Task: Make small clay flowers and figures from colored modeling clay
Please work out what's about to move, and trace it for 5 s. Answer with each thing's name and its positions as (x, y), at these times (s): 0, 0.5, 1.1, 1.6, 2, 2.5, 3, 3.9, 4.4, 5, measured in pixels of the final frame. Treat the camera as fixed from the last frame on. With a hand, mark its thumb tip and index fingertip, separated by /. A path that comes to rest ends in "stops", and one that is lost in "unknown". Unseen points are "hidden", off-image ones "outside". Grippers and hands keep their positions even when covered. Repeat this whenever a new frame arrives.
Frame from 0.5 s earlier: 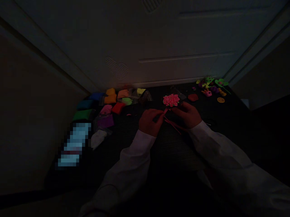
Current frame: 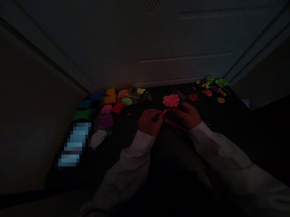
pink clay flower bouquet: (171, 102) (171, 102) (172, 102) (171, 102) (172, 102) (165, 106) (165, 107) (178, 99) (217, 88) (221, 92)
right hand: (172, 109)/(171, 106) (172, 109)/(171, 106) (173, 109)/(171, 103) (173, 109)/(172, 105) (172, 110)/(171, 105) (169, 113)/(169, 111) (166, 118)/(167, 110) (176, 108)/(178, 101) (210, 96)/(212, 92) (215, 98)/(218, 97)

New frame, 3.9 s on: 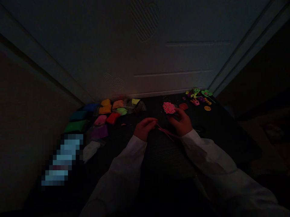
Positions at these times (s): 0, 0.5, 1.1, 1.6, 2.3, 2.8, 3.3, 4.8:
pink clay flower bouquet: (169, 108) (202, 98) (207, 101) (202, 103) (205, 104) (213, 102) (197, 87) (183, 87)
right hand: (168, 116)/(170, 110) (196, 105)/(198, 101) (202, 106)/(205, 105) (199, 108)/(201, 105) (201, 109)/(204, 107) (205, 106)/(208, 105) (190, 92)/(192, 90) (182, 90)/(180, 91)

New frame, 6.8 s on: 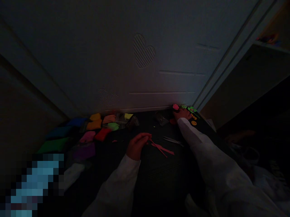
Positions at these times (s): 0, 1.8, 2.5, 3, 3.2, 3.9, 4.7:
left hand: (148, 137)/(150, 135) (148, 137)/(150, 135) (148, 137)/(150, 135) (148, 137)/(150, 136) (148, 137)/(151, 136) (149, 138)/(151, 136) (140, 137)/(142, 136)

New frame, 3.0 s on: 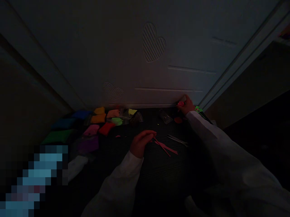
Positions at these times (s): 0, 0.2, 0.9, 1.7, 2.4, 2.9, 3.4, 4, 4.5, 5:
pink clay flower bouquet: (180, 104) (181, 106) (183, 107) hidden hidden (182, 100) (194, 107) (217, 125) (194, 107) (199, 112)
left hand: (152, 135)/(155, 133) (152, 135)/(155, 133) (153, 135)/(155, 134) (144, 134)/(146, 133) unknown

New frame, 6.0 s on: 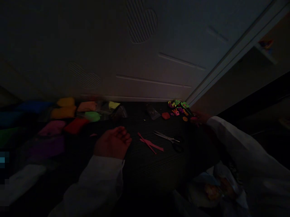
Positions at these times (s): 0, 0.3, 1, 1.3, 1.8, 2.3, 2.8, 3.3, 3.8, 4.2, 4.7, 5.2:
purple clay pot with yellow leaves: (172, 105) (172, 105) (171, 105) (171, 105) (157, 120) (147, 133) (143, 132) (144, 140) (143, 148) (145, 148) (145, 144) (144, 143)
small yellow clay leaf: (169, 102) (169, 102) (169, 102) (169, 102) (169, 102) (169, 102) (169, 102) (169, 101) (168, 101) (150, 125) (147, 131) (146, 132)
left hand: (117, 130)/(121, 129) (116, 130)/(121, 128) (117, 129)/(122, 129) (117, 130)/(121, 129) (144, 139)/(141, 126) (146, 142)/(145, 129) (140, 138)/(142, 128) (139, 149)/(141, 133) (141, 159)/(144, 139) (145, 154)/(146, 140) (138, 147)/(145, 135) (139, 143)/(145, 136)
right hand: (191, 120)/(190, 112) (194, 113)/(194, 110) (172, 109)/(171, 107) (170, 107)/(170, 106) (162, 128)/(159, 125) (155, 148)/(149, 142) (171, 101)/(172, 101) (170, 101)/(170, 102) (168, 102)/(167, 100) (154, 125)/(150, 121) (156, 131)/(146, 128) (154, 135)/(146, 131)

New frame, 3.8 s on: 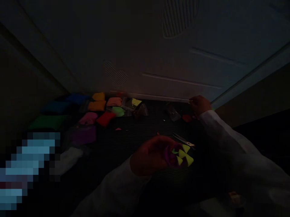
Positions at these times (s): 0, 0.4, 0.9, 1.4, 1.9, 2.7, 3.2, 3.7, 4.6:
purple clay pot with yellow leaves: (177, 156) (177, 157) (176, 150) (175, 148) (175, 146) (176, 147) (175, 146) (175, 146) (169, 139)
small yellow clay leaf: (191, 101) (179, 128) (175, 134) (174, 136) (174, 136) (175, 136) (173, 137) (173, 136) (167, 132)
left hand: (168, 164)/(170, 142) (172, 159)/(172, 143) (165, 150)/(170, 138) (165, 146)/(170, 138) (166, 144)/(170, 137) (166, 146)/(171, 138) (166, 145)/(170, 137) (166, 145)/(170, 137) (162, 144)/(167, 131)
right hand: (191, 102)/(190, 100) (182, 129)/(178, 124) (185, 136)/(175, 131) (182, 140)/(174, 134) (181, 142)/(174, 135) (182, 140)/(175, 134) (180, 142)/(173, 135) (179, 140)/(172, 131) (186, 157)/(181, 145)

